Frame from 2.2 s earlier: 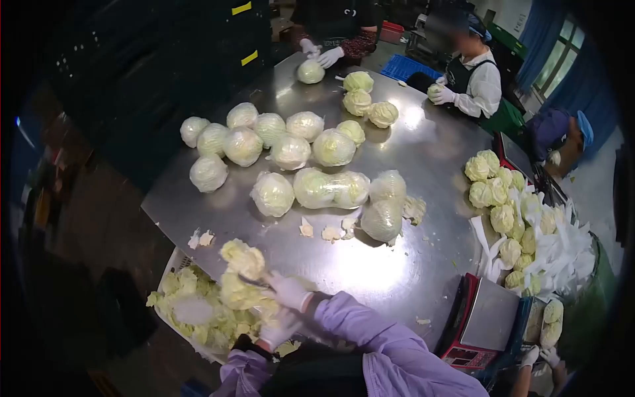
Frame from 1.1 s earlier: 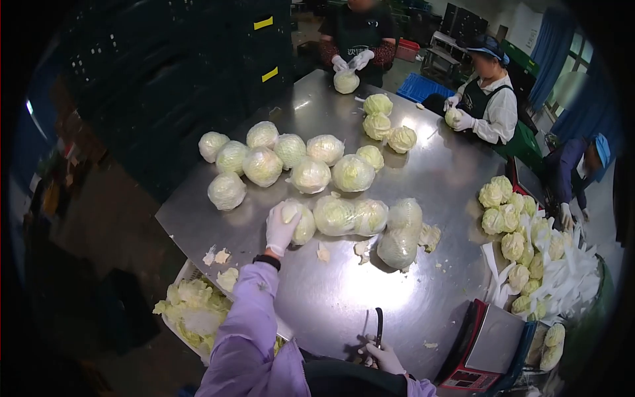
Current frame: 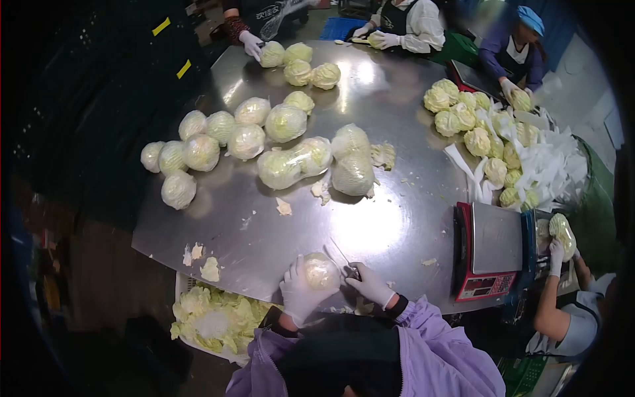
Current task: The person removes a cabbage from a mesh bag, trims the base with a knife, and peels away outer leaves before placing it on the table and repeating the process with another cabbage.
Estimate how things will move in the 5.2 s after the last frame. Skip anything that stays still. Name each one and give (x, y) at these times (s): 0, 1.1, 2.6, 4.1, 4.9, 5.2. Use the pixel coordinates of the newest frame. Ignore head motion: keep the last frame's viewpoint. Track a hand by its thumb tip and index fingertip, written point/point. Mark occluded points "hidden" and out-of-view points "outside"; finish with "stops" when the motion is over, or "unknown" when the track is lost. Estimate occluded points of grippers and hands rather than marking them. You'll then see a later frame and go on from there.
curved knife with wooden handle: (346, 262) (344, 269) (374, 268) (358, 251) (370, 263) (349, 255)
pale green cabbage: (317, 275) (317, 264) (314, 308) (340, 277) (335, 289) (322, 291)
white mesh sleeve with plastic film: (317, 275) (319, 264) (288, 289) (339, 292) (216, 328) (217, 328)
left hand: (335, 289)/(301, 256) (335, 264)/(313, 244) (278, 286)/(288, 282) (333, 285)/(342, 270) (222, 327)/(216, 332) (324, 309)/(314, 270)
right hand: (346, 280)/(347, 267) (350, 279)/(353, 275) (367, 280)/(366, 273) (351, 264)/(348, 257) (364, 276)/(359, 274) (346, 270)/(341, 268)

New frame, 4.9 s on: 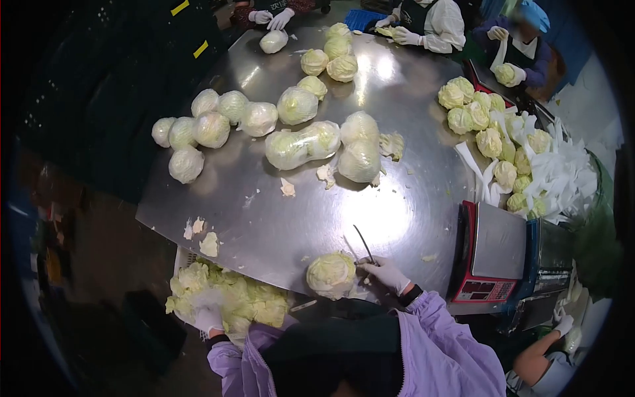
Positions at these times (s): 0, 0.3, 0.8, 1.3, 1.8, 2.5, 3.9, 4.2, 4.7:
curved knife with wooden handle: (368, 252) (348, 241) (317, 262) (352, 228) (313, 257) (329, 254) (316, 237) (318, 233) (305, 239)
pale green cabbage: (330, 275) (316, 275) (315, 263) (321, 266) (316, 270) (315, 270) (318, 274) (305, 271) (284, 276)
bunch of loose cabbage leaves: hidden hidden hidden (349, 246) (342, 268) stops
left hand: (215, 303)/(209, 308) (316, 292)/(309, 252) (325, 271)/(296, 247) (324, 277)/(302, 247) (321, 279)/(302, 255) (316, 280)/(301, 249) (321, 290)/(305, 253) (297, 291)/(286, 251) (291, 292)/(272, 256)
right hand: (361, 264)/(357, 262) (343, 256)/(338, 253) (331, 272)/(335, 248) (355, 238)/(351, 238) (321, 269)/(321, 242) (325, 259)/(327, 247) (326, 250)/(327, 245) (322, 244)/(323, 239) (311, 252)/(314, 238)

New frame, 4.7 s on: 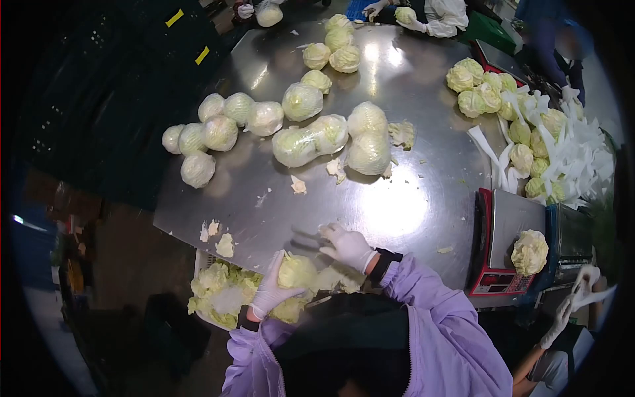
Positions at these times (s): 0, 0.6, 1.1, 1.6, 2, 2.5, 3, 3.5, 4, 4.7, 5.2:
curved knife with wooden handle: (316, 236) (335, 229) (337, 240) (350, 224) (382, 219) (451, 194) (358, 140) (349, 179) (372, 201) (392, 138) (378, 165)
pale green cabbage: (296, 274) (282, 270) (303, 259) (309, 250) (353, 222) (472, 155) hidden hidden hidden hidden hidden
pale green cabbage: (368, 154) (368, 154) (368, 154) (368, 154) (368, 154) (368, 154) (368, 154) (368, 154) (368, 154) (367, 155) (321, 191)
plastic-wrapped cabbage: (367, 121) (367, 121) (367, 121) (367, 121) (367, 121) (367, 121) (367, 121) (367, 121) (367, 121) (366, 123) (334, 165)
bunch of loose cabbage leaves: (335, 277) (335, 277) (335, 277) (335, 277) (335, 277) (336, 238) (213, 282) hidden hidden hidden hidden
left hand: (304, 290)/(284, 254) (270, 275)/(272, 257) (260, 254)/(297, 240) (297, 253)/(314, 237) (316, 227)/(325, 208) (357, 283)/(357, 249) (231, 277)/(204, 265) (198, 173)/(167, 171) (270, 115)/(245, 105) (329, 145)/(312, 110) (329, 206)/(311, 175)
right hand: (322, 249)/(325, 235) (330, 242)/(333, 237) (324, 254)/(322, 239) (339, 246)/(340, 237) (383, 225)/(367, 220) (471, 173)/(453, 169) (345, 148)/(345, 139) (342, 192)/(340, 190) (364, 212)/(359, 211) (377, 145)/(385, 141) (369, 175)/(370, 169)

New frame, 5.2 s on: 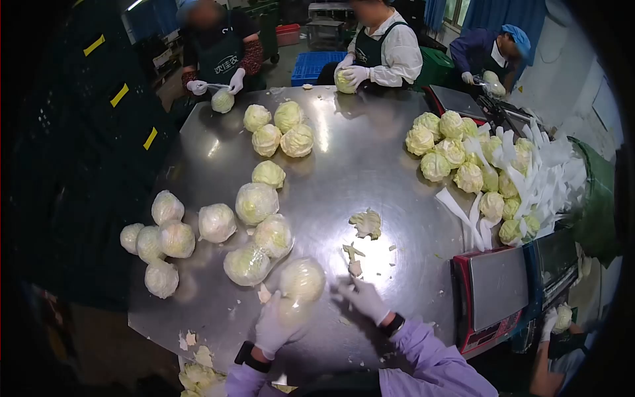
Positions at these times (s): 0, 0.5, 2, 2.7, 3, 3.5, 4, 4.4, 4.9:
curved knife with wooden handle: (347, 273) (327, 317) (293, 325) (364, 291) (362, 297) (366, 291) (345, 338) (331, 325) (377, 336)
pale green cabbage: (293, 308) (277, 332) (303, 353) (294, 333) (285, 336) (225, 342) (312, 352) (324, 354) (352, 339)
plastic-wrapped cabbage: (302, 280) (279, 293) (311, 304) (335, 307) (334, 324) (341, 319) (317, 315) (296, 311) (269, 304)
clear plastic film: hidden hidden hidden (294, 311) (285, 313) (247, 319) (307, 314) (235, 303) (211, 279)
white mesh sleeve: hidden hidden hidden (294, 334) (285, 337) (225, 344) (312, 352) (324, 354) (352, 338)
torn cabbage leaf: (366, 223) (320, 322) hidden hidden hidden hidden hidden hidden hidden
left hand: (305, 323)/(280, 294) (285, 333)/(256, 314) (311, 372)/(299, 350) (291, 341)/(277, 323) (275, 339)/(280, 320) (217, 355)/(221, 338) (309, 383)/(275, 347) (206, 347)/(209, 337) (333, 377)/(313, 349)
right hand: (339, 287)/(339, 276) (328, 327)/(321, 310) (299, 324)/(296, 320) (353, 300)/(352, 300) (350, 303)/(351, 308) (353, 305)/(354, 301) (340, 346)/(317, 342) (349, 334)/(320, 337) (378, 332)/(357, 340)

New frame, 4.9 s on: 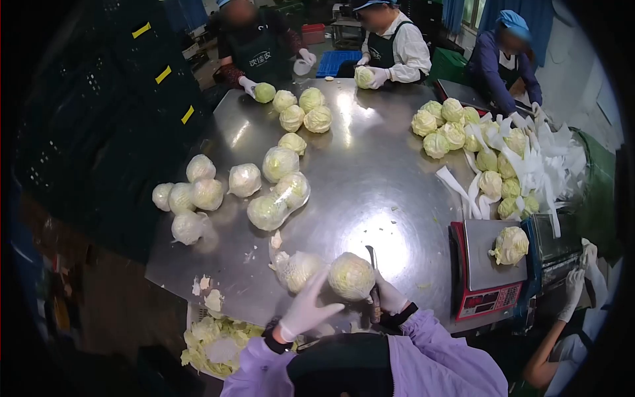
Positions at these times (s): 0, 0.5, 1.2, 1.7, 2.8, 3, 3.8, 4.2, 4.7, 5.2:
curved knife with wooden handle: (374, 276) (363, 287) (360, 275) (348, 255) (334, 286) (362, 290) (339, 291) (341, 288) (332, 279) (338, 266)
pale green cabbage: (351, 276) (353, 298) (340, 299) (309, 305) (307, 296) (310, 296) (321, 291) (307, 293) (300, 301) (312, 285)
white mesh sleeve: (351, 276) (353, 298) (342, 296) (336, 285) hidden hidden hidden hidden hidden hidden
left hand: (328, 296)/(314, 261) (343, 289)/(342, 282) (319, 290)/(322, 284) (308, 292)/(320, 285) (316, 308)/(291, 279) (313, 306)/(297, 281) (337, 299)/(307, 280) (307, 308)/(293, 282) (256, 298)/(298, 283) (321, 313)/(278, 270)
right hand: (374, 270)/(356, 280) (358, 303)/(365, 282) (357, 283)/(357, 282) (340, 269)/(340, 261) (325, 299)/(322, 279) (350, 299)/(347, 295) (349, 304)/(350, 299) (341, 294)/(337, 299) (328, 303)/(324, 280) (346, 287)/(325, 290)

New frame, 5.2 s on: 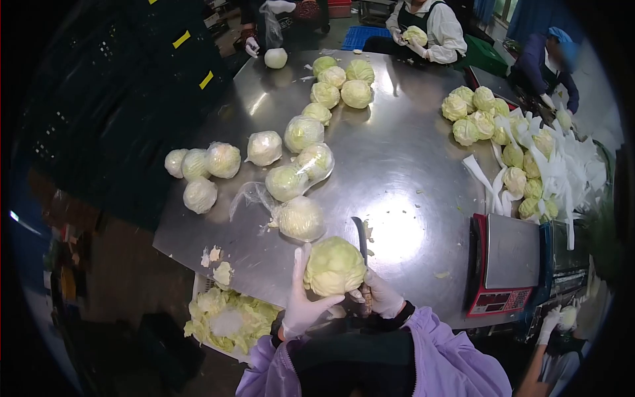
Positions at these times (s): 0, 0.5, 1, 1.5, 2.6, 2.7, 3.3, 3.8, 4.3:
curved knife with wooden handle: (362, 248) (358, 264) (342, 264) (344, 252) (341, 256) (349, 246) (333, 255) (358, 254) (430, 227)
pale green cabbage: (333, 267) (337, 266) (338, 268) (339, 263) (346, 273) (344, 276) (332, 281) (307, 260) (450, 188)
bunch of loose cabbage leaves: hidden hidden hidden hidden (363, 287) (362, 284) (355, 255) (352, 271) (342, 258)
left hand: (341, 299)/(298, 248) (346, 293)/(323, 246) (343, 272)/(331, 262) (340, 259)/(327, 256) (349, 290)/(335, 257) (343, 294)/(333, 256) (336, 294)/(317, 265) (287, 260)/(304, 247) (361, 308)/(365, 276)
right hand: (369, 273)/(345, 273) (362, 267)/(345, 270) (353, 277)/(358, 258) (352, 260)/(357, 255) (349, 264)/(354, 256) (352, 259)/(357, 257) (336, 269)/(336, 252) (351, 269)/(346, 253) (448, 206)/(430, 202)

